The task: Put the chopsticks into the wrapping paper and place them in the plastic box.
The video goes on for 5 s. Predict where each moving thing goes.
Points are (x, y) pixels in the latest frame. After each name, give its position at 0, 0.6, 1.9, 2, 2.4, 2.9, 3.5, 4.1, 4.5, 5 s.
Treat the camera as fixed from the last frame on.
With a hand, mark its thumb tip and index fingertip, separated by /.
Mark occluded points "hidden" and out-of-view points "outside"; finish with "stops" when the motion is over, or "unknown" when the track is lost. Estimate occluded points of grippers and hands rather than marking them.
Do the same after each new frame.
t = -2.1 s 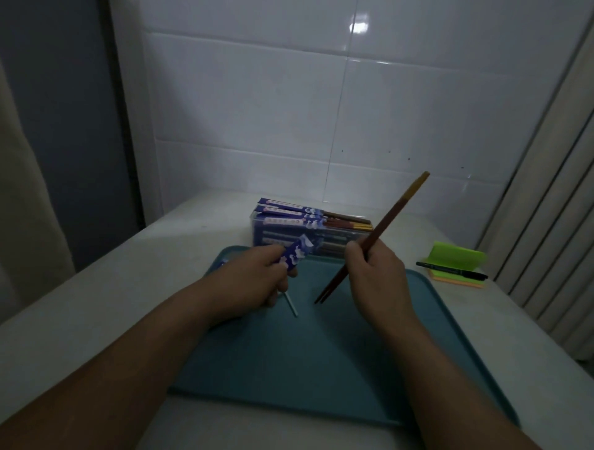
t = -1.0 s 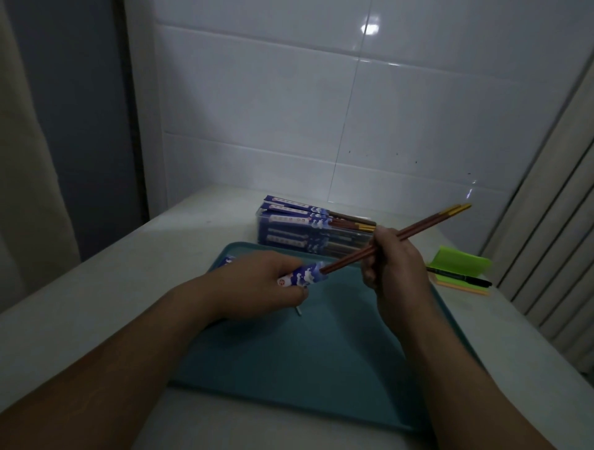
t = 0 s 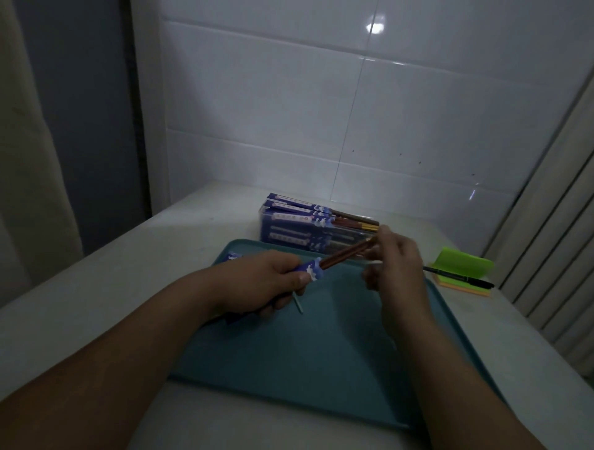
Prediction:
brown gold-tipped chopstick pair: (322, 265) (297, 280) (331, 204) (329, 204) (330, 213) stops
blue patterned paper sleeve: (297, 273) (294, 279) (299, 200) stops
pale green chopstick: (295, 298) (295, 298) (295, 298) (295, 298) (295, 298) (284, 278) (315, 289) (303, 290) (322, 280) (341, 268)
pale green chopstick: hidden hidden (237, 306) (237, 306) (237, 306) (239, 305) (284, 286) (299, 290) (320, 278) (338, 266)
blue patterned paper sleeve: (231, 257) (231, 257) hidden hidden hidden hidden hidden hidden (231, 266) (271, 280)
left hand: (308, 273)/(296, 291) (307, 277)/(290, 294) (257, 219)/(261, 220) (257, 219)/(261, 220) (258, 222)/(262, 219) (271, 299)/(253, 290) (287, 265)/(293, 266) (306, 262)/(298, 269) (242, 285)/(219, 266) (267, 286)/(267, 266)
right hand: (384, 226)/(375, 235) (365, 246)/(347, 252) (369, 197)/(367, 211) (365, 197)/(364, 213) (362, 198)/(373, 216) (284, 263)/(294, 271) (313, 275)/(307, 279) (296, 275)/(298, 288) (322, 264)/(325, 276) (341, 254)/(342, 267)

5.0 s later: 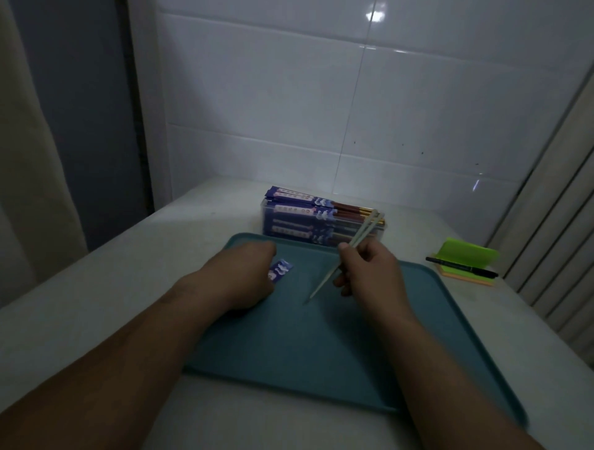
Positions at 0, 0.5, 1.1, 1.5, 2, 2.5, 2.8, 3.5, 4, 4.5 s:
pale green chopstick: (344, 259) (345, 250) (375, 245) (371, 243) (357, 247) (335, 263) (327, 265) (328, 269) hidden hidden
pale green chopstick: (342, 257) (342, 248) (374, 242) (370, 240) (356, 244) (335, 259) (327, 262) (328, 264) hidden hidden
blue patterned paper sleeve: (275, 272) (285, 275) (300, 263) (297, 265) (299, 266) (304, 268) stops
left hand: (270, 278)/(271, 259) (278, 278)/(273, 274) (316, 268)/(303, 268) (310, 271)/(298, 271) (318, 272)/(312, 266) (313, 267)/(298, 277) (310, 266)/(298, 274) (316, 272)/(303, 278) (315, 272)/(310, 275) (311, 275)/(311, 256)
right hand: (344, 245)/(346, 258) (333, 245)/(331, 249) (366, 236)/(360, 242) (369, 232)/(362, 236) (352, 234)/(348, 241) (373, 231)/(366, 237) (361, 245)/(347, 245) (353, 234)/(334, 248) (321, 248)/(313, 272) (343, 249)/(334, 263)

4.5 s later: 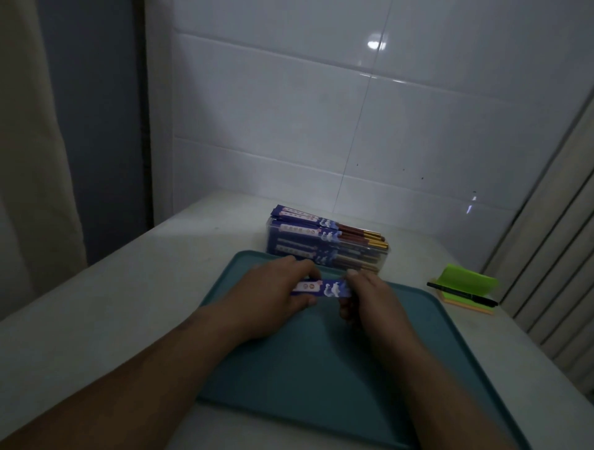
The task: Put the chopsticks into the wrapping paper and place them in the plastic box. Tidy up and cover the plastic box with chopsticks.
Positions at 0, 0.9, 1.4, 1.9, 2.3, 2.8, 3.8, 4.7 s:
blue patterned paper sleeve: (308, 288) (331, 224) (332, 212) (328, 221) stops
left hand: (317, 298)/(317, 278) (276, 240)/(273, 219) (328, 211)/(329, 191) (320, 216)/(323, 208) (321, 222)/(317, 204) (313, 221)/(307, 207) (320, 223)/(322, 209) (282, 197)/(278, 206)
right hand: (349, 272)/(340, 286) (351, 236)/(349, 228) (353, 217)/(354, 211) (359, 222)/(353, 220) (351, 225)/(350, 221) (337, 228)/(338, 219) (334, 221)/(337, 224) (386, 219)/(385, 232)

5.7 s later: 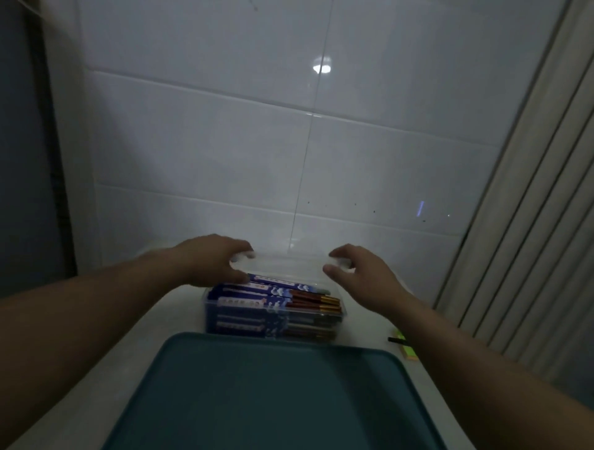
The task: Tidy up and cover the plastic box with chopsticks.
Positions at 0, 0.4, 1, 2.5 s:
clear plastic box lid: (290, 266) (284, 281) (278, 294) (280, 295)
left hand: (251, 277)/(253, 253) (253, 291)/(250, 262) (257, 321)/(265, 278) (262, 300)/(263, 277)
right hand: (325, 265)/(332, 253) (321, 292)/(322, 271) (300, 320)/(301, 292) (292, 298)/(294, 279)

